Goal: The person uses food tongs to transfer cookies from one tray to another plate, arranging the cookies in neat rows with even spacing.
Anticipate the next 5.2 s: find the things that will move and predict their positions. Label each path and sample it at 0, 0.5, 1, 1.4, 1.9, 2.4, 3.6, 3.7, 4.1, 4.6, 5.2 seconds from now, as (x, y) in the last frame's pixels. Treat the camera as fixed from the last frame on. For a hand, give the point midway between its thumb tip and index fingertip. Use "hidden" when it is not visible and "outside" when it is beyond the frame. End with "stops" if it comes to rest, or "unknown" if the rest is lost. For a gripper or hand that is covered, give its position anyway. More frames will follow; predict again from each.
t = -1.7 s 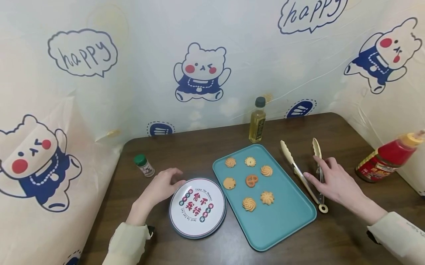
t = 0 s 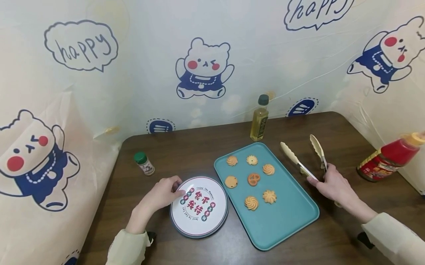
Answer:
metal tongs with cream tips: (313, 168) (314, 164) (312, 161) (304, 166) (300, 175) (299, 176) (258, 169) (253, 169) (237, 174) (223, 183) (218, 184)
golden swirl cookie: (269, 169) (269, 169) (269, 169) (269, 169) (269, 169) (269, 169) (231, 166) (226, 166) (211, 174) (197, 186) (193, 188)
right hand: (311, 173) (314, 167) (311, 166) (304, 170) (302, 178) (301, 179) (263, 172) (257, 172) (240, 177) (225, 185) (220, 185)

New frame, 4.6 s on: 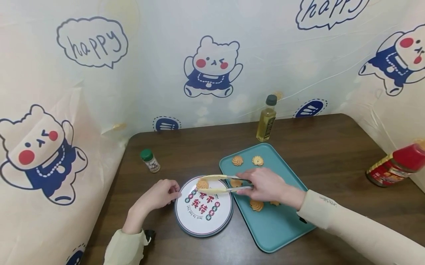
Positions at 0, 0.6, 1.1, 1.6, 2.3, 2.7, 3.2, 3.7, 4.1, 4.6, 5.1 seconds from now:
metal tongs with cream tips: (228, 183) (224, 184) (221, 186) (231, 174) (273, 162) (280, 165) (282, 167) (282, 167) (281, 165) (268, 166) (253, 170)
pale round currant cookie: (258, 160) (258, 160) (258, 160) (258, 160) (258, 160) (258, 160) (257, 161) (257, 161) (254, 158) (240, 160) (224, 168)
right hand: (230, 185) (225, 185) (223, 186) (234, 178) (275, 165) (284, 167) (286, 170) (286, 169) (285, 167) (273, 168) (255, 175)

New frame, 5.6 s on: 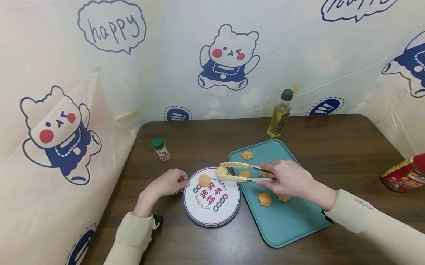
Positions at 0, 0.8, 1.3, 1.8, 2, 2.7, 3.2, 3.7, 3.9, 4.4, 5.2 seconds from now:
metal tongs with cream tips: (250, 173) (243, 179) (243, 178) (248, 175) (255, 170) (271, 158) (272, 160) (272, 162) (272, 162) (272, 162) (263, 163)
golden swirl cookie: (247, 155) (247, 155) (247, 155) (247, 155) (247, 155) (247, 155) (247, 155) (247, 155) (247, 154) (247, 154) (235, 155)
right hand: (253, 177) (248, 181) (248, 181) (253, 177) (258, 174) (272, 161) (275, 162) (274, 165) (274, 164) (275, 164) (264, 167)

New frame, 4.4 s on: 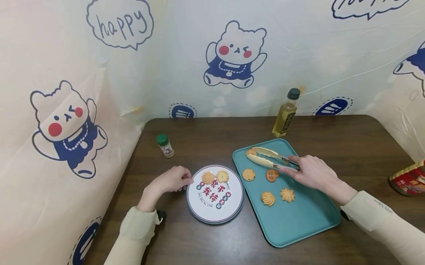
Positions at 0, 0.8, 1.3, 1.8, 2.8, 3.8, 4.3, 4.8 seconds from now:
metal tongs with cream tips: (276, 162) (267, 162) (240, 175) (228, 189) (224, 192) (242, 177) (268, 173) (275, 177)
golden swirl cookie: (252, 152) (239, 154) (210, 171) (199, 190) (196, 193) stops
right hand: (279, 164) (269, 167) (243, 180) (231, 192) (227, 196) (245, 181) (272, 178) (278, 180)

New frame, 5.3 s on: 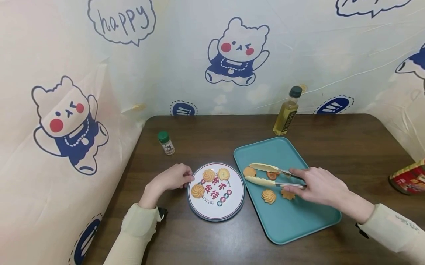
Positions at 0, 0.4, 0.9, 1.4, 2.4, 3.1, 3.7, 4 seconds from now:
metal tongs with cream tips: (278, 177) (278, 177) (278, 176) (270, 175) (244, 188) (243, 189) (246, 186) (259, 182)
golden flat round cookie: (250, 172) (250, 172) (249, 170) (241, 171) (217, 187) stops
right hand: (281, 181) (281, 180) (281, 179) (274, 179) (247, 190) (246, 192) (250, 189) (262, 185)

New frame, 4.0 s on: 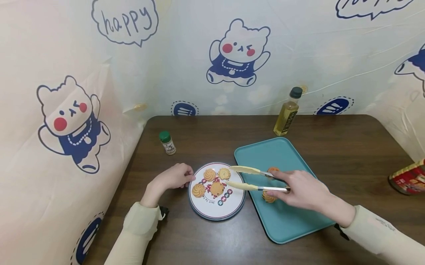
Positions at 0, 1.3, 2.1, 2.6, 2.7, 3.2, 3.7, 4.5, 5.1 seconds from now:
metal tongs with cream tips: (260, 181) (301, 179) (304, 181) (302, 180) (302, 180) (302, 179) (297, 178) (271, 180) (262, 185)
pretzel-shaped cookie: (274, 172) (274, 172) (274, 172) (273, 171) (273, 171) (273, 170) (267, 169) (242, 175) (235, 182)
right hand: (262, 184) (305, 181) (308, 184) (307, 184) (306, 183) (306, 182) (300, 181) (275, 185) (265, 188)

